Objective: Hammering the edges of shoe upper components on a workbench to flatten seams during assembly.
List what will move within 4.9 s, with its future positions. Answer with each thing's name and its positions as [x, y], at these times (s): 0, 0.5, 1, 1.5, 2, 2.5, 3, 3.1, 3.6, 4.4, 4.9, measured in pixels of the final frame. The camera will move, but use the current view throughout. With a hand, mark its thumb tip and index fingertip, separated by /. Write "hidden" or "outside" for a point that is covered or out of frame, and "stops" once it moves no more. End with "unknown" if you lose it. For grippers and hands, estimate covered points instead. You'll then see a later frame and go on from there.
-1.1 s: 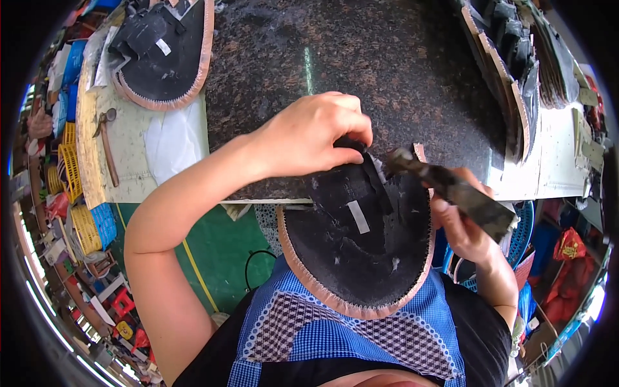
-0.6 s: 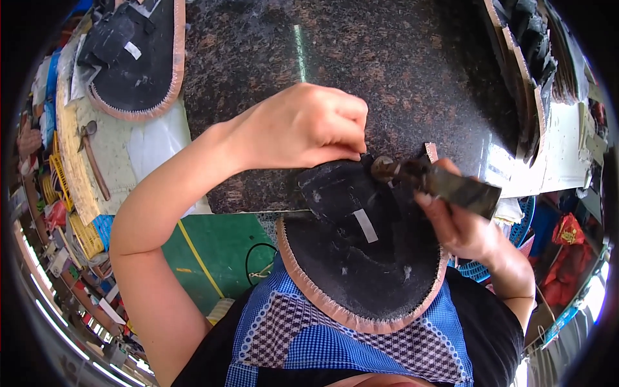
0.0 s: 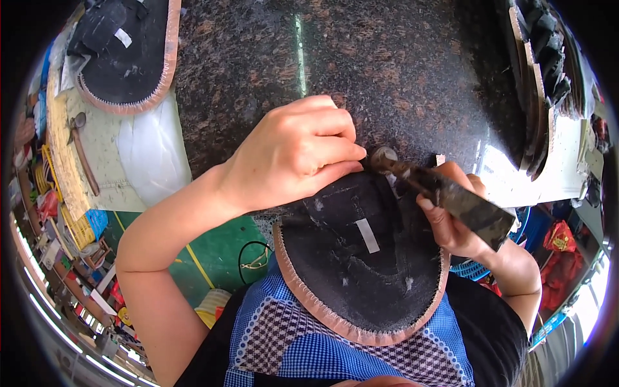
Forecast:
metal cobbler's hammer with wide flat peen: [443, 193] [432, 220] [447, 192] [464, 193] [451, 183] [438, 192] [438, 211] [439, 210] [435, 183] [439, 217] [435, 214]
left hand: [347, 168]/[357, 154] [351, 158]/[359, 150] [346, 169]/[358, 153] [349, 166]/[356, 158] [344, 172]/[355, 158] [342, 172]/[352, 157] [348, 162]/[343, 155] [348, 160]/[341, 155] [339, 179]/[351, 163] [351, 167]/[355, 152] [349, 158]/[357, 150]
right hand: [415, 207]/[424, 188] [410, 231]/[422, 207] [425, 209]/[430, 195] [428, 206]/[433, 191] [418, 204]/[419, 185] [409, 205]/[413, 188] [417, 218]/[420, 206] [417, 217]/[418, 206] [415, 193]/[421, 173] [412, 225]/[419, 205] [411, 225]/[415, 203]

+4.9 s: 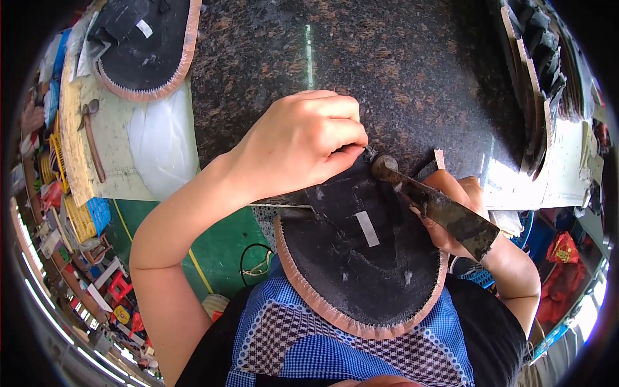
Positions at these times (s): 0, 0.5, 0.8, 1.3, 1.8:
metal cobbler's hammer with wide flat peen: [435, 205] [450, 179] [430, 187] [428, 187] [417, 199]
left hand: [351, 149]/[359, 141] [346, 165]/[352, 155] [341, 164]/[348, 146] [342, 178]/[351, 166] [327, 180]/[344, 166]
right hand: [411, 217]/[415, 194] [413, 187]/[423, 168] [408, 200]/[414, 172] [409, 196]/[421, 174] [410, 185]/[417, 174]

